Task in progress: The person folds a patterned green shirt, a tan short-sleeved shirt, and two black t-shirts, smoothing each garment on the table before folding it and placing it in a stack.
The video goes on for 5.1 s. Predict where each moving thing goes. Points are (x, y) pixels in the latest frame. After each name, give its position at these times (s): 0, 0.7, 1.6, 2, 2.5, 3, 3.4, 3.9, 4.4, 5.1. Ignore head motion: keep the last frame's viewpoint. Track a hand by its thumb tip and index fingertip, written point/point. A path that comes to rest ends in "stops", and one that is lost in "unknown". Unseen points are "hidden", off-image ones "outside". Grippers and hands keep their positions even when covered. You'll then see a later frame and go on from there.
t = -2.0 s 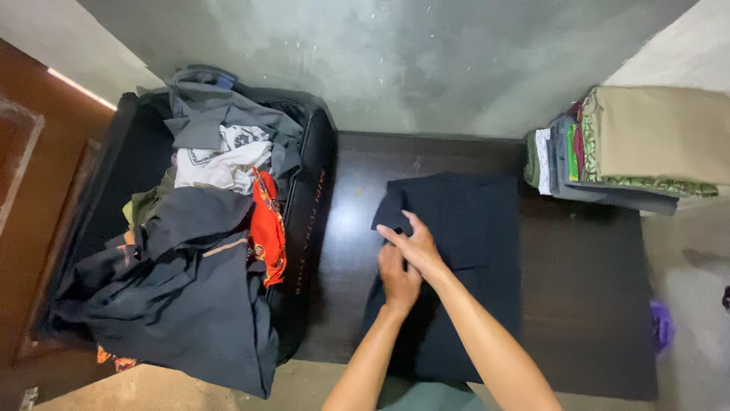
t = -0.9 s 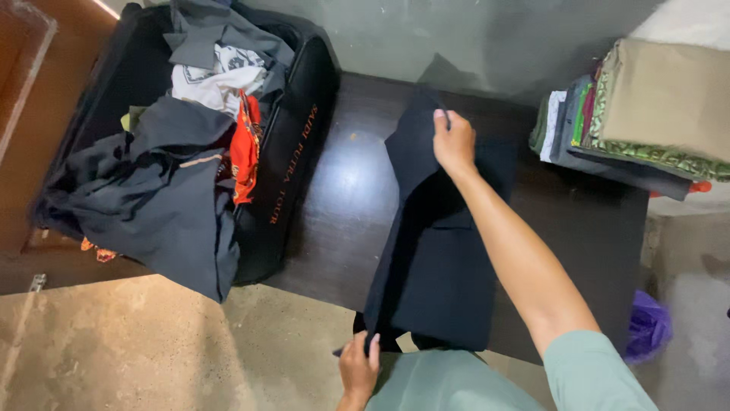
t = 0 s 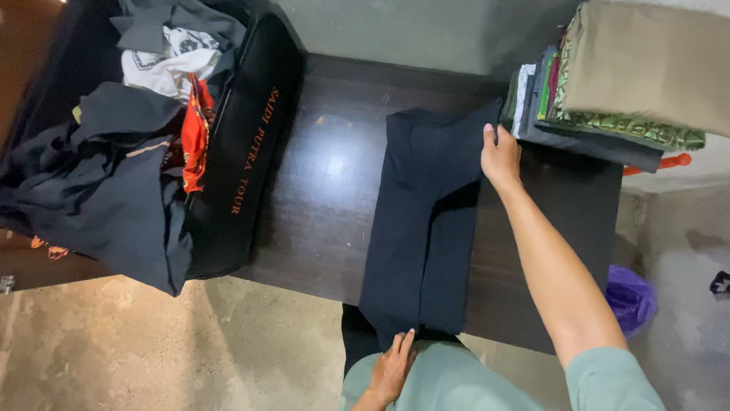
black t-shirt with pink print: (424, 219) (434, 226) (437, 214) (432, 215) (431, 218) (428, 214) (431, 224) (429, 233) (426, 234) (433, 221)
left hand: (414, 355)/(409, 332) (393, 149)/(399, 139) (442, 165)/(448, 137) (418, 151)/(425, 128) (419, 140)/(415, 117) (398, 102)/(397, 97) (394, 166)/(404, 150) (396, 196)/(400, 182) (420, 176)/(416, 143) (402, 150)/(409, 137)
right hand: (488, 126)/(492, 140) (499, 162)/(495, 168) (466, 159)/(476, 157) (429, 187)/(437, 157) (468, 150)/(487, 133) (474, 120)/(489, 121) (476, 180)/(474, 166) (489, 209)/(469, 196) (459, 177)/(463, 155) (480, 156)/(480, 146)

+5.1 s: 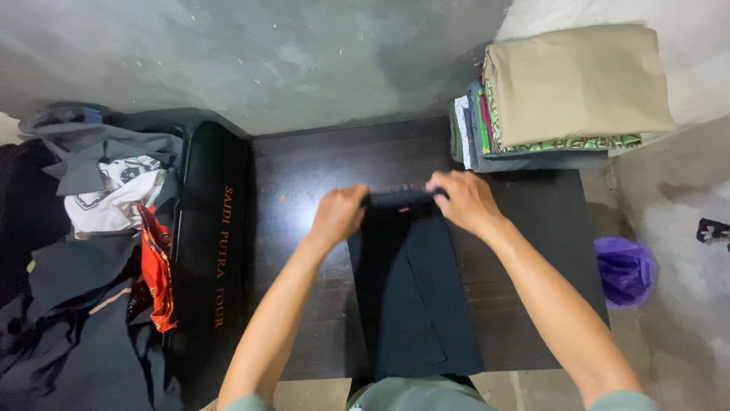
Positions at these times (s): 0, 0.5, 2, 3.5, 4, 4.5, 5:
black t-shirt with pink print: (411, 274) (409, 288) (408, 286) (412, 300) (421, 323) (419, 313) (419, 325)
left hand: (362, 210)/(364, 196) (384, 282)/(376, 258) (358, 293)/(364, 282) (373, 307)/(374, 289) (409, 366)/(396, 337) (421, 310)/(410, 281) (365, 327)/(350, 309)
right hand: (437, 198)/(434, 188) (460, 265)/(439, 254) (457, 287)/(452, 276) (451, 303)/(446, 281) (451, 344)/(459, 329) (422, 301)/(422, 271) (464, 308)/(484, 286)

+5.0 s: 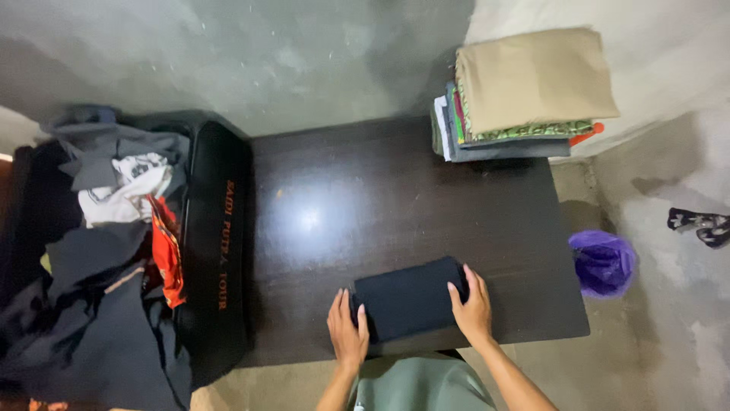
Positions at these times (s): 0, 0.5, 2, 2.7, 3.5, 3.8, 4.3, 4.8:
black t-shirt with pink print: (408, 299) (414, 291) (495, 180) stops
charcoal black t-shirt with tan stripe: (100, 317) (100, 317) (100, 317) (100, 317) (41, 362) outside (103, 391) (338, 322)
left hand: (360, 308)/(345, 292) (371, 302)/(363, 295) (410, 294)/(405, 284) (275, 349)/(276, 338) outside outside outside (183, 338)/(169, 313)
right hand: (450, 286)/(467, 265) (453, 295)/(466, 288) (522, 273)/(536, 263) (391, 309)/(391, 294) (387, 327)/(386, 313) (342, 323)/(341, 310) outside/(253, 396) (465, 314)/(498, 278)

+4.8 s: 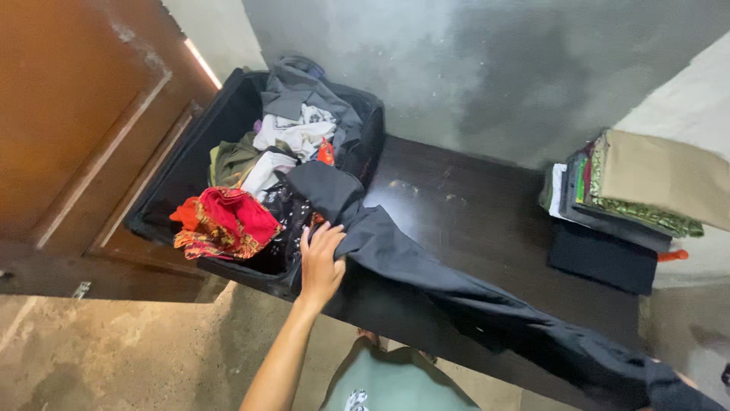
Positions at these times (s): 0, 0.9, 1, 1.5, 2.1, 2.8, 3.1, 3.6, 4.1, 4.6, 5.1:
charcoal black t-shirt with tan stripe: (468, 297) (494, 320) (491, 322) (517, 270) (562, 247) (596, 236) (611, 199) (590, 282) (490, 304) (424, 295) (414, 301)
left hand: (338, 255)/(343, 230) (500, 311)/(521, 273) (480, 303)/(495, 275) (408, 194)/(416, 182) (437, 188)/(436, 186) (442, 231)/(435, 220) (492, 348)/(473, 296) (410, 197)/(434, 166) (456, 248)/(486, 223) (367, 286)/(384, 271) (421, 337)/(425, 265)
right hand: (590, 333)/(624, 318) (523, 311)/(538, 268) (541, 307)/(537, 282) (647, 260)/(675, 278) outside outside/(728, 184) outside/(721, 162) outside (525, 381)/(546, 369) (456, 282)/(462, 262) (459, 308)/(447, 290)

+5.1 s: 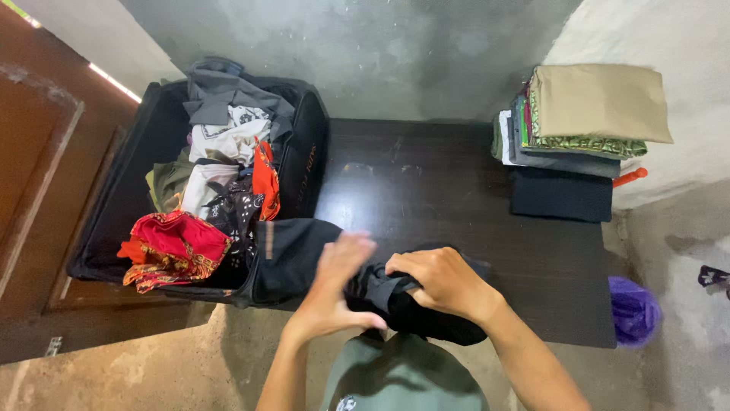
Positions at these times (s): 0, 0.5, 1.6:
charcoal black t-shirt with tan stripe: (371, 285) (414, 303) (455, 333)
left hand: (378, 321)/(368, 249) (382, 286)/(392, 273) (267, 281)/(258, 281)
right hand: (410, 284)/(393, 269) (434, 301)/(420, 280) (666, 322)/(662, 305)

